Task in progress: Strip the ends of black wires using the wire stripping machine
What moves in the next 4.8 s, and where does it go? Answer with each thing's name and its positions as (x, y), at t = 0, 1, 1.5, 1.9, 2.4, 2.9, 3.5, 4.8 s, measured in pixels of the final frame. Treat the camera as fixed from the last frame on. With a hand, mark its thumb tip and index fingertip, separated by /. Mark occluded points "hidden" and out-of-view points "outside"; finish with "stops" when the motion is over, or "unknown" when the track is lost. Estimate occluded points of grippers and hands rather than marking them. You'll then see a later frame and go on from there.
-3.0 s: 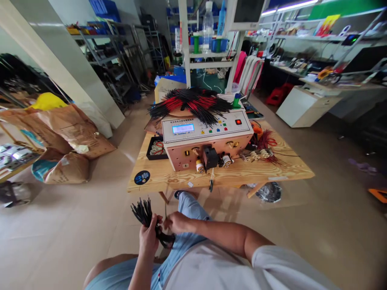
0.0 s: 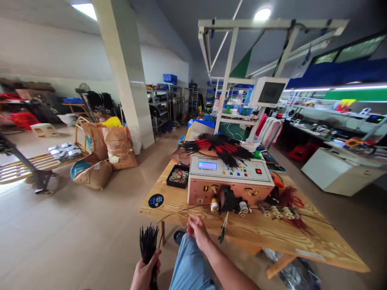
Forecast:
bundle of black wires: (149, 256) (154, 257) (156, 262) (149, 259) (147, 250) (149, 245) (154, 245) (160, 243)
single black wire: (183, 210) (166, 251) (163, 253) hidden hidden hidden hidden hidden
single black wire: hidden hidden hidden (191, 208) (200, 208) (182, 232) (162, 275) hidden
right hand: (187, 220)/(189, 219) (164, 255)/(165, 267) outside (197, 209)/(197, 209) (204, 202)/(199, 203) (170, 247)/(171, 256) (160, 284)/outside (183, 235)/(181, 243)

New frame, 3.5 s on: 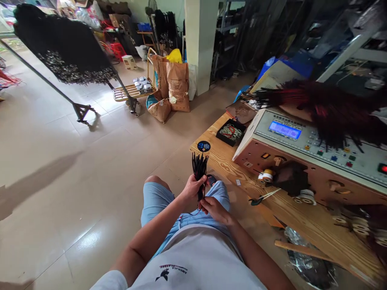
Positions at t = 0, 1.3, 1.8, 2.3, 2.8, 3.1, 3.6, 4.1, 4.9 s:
bundle of black wires: (200, 176) (205, 177) (206, 179) (200, 174) (199, 170) (201, 172) (210, 178) stops
single black wire: hidden (235, 179) (212, 183) (207, 170) hidden hidden hidden hidden hidden
single black wire: hidden hidden hidden (245, 167) (249, 170) (243, 174) (214, 181) hidden hidden
left hand: (207, 175)/(206, 182) (214, 177)/(210, 181) (214, 181)/(212, 187) (208, 173)/(207, 178) (207, 172)/(204, 178) (211, 173)/(208, 178) (217, 176)/(216, 183) (216, 178)/(214, 180) (217, 178)/(213, 180)
right hand: (200, 199)/(200, 208) (223, 180)/(219, 184) (206, 201)/(205, 206) (251, 170)/(249, 169) (258, 166)/(250, 166) (236, 171)/(231, 175) (208, 198)/(209, 207) (245, 171)/(244, 168) (249, 165)/(241, 167)

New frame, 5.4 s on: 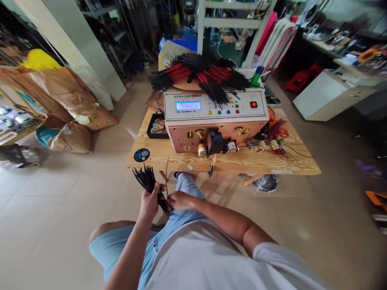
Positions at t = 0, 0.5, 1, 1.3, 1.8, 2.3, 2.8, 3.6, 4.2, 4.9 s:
bundle of black wires: (151, 186) (148, 188) (147, 190) (146, 190) (147, 188) (153, 192) (146, 196) (142, 198) (147, 194) (147, 196)
single black wire: (166, 181) (154, 179) hidden hidden hidden hidden hidden hidden hidden hidden
single black wire: hidden hidden (180, 152) (181, 152) (179, 170) (162, 188) hidden hidden hidden hidden
single black wire: hidden hidden hidden hidden hidden hidden (184, 155) (181, 164) (159, 193) (152, 185)
left hand: (160, 183)/(162, 187) (157, 185)/(157, 190) (157, 186)/(156, 188) (155, 187)/(155, 187) (155, 183)/(156, 188) (160, 188)/(163, 192) (153, 190)/(156, 193) (146, 192)/(151, 194) (156, 188)/(159, 192) (154, 192)/(156, 191)
right hand: (166, 201)/(169, 203) (170, 187)/(171, 187) (186, 152)/(184, 151) (190, 147)/(185, 150) (169, 180)/(169, 187) (168, 209)/(173, 214) (185, 154)/(184, 153) (178, 162)/(176, 167) (165, 211)/(168, 219) (189, 150)/(185, 152)

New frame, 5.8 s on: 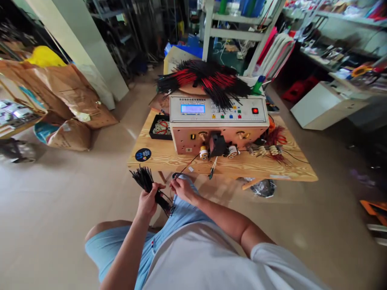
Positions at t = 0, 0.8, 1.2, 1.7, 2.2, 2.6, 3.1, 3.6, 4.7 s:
bundle of black wires: (150, 187) (151, 192) (146, 195) (143, 196) (147, 190) (149, 193) (148, 193) (145, 196) (161, 187)
single black wire: (183, 170) (162, 196) hidden hidden hidden hidden hidden hidden hidden
single black wire: hidden hidden (188, 156) (186, 156) (181, 170) (161, 198) hidden hidden hidden
single black wire: hidden hidden hidden hidden hidden hidden hidden (188, 155) (165, 196)
left hand: (160, 183)/(161, 187) (158, 185)/(161, 190) (152, 190)/(156, 195) (150, 189)/(152, 193) (155, 185)/(160, 189) (155, 186)/(159, 192) (155, 189)/(159, 192) (152, 189)/(155, 194) (169, 185)/(169, 189)
right hand: (173, 179)/(173, 186) (169, 206)/(172, 211) (188, 154)/(188, 155) (189, 151)/(185, 155) (172, 181)/(172, 187) (167, 210)/(168, 216) (176, 178)/(177, 179) (190, 150)/(185, 153) unknown

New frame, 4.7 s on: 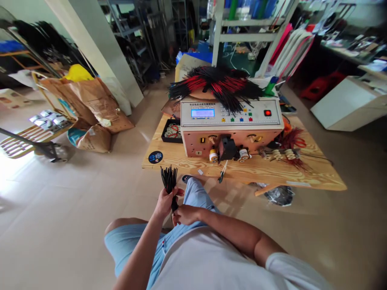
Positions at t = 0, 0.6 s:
bundle of black wires: (171, 188) (158, 190)
left hand: (178, 186)/(179, 190) (164, 189)/(166, 193)

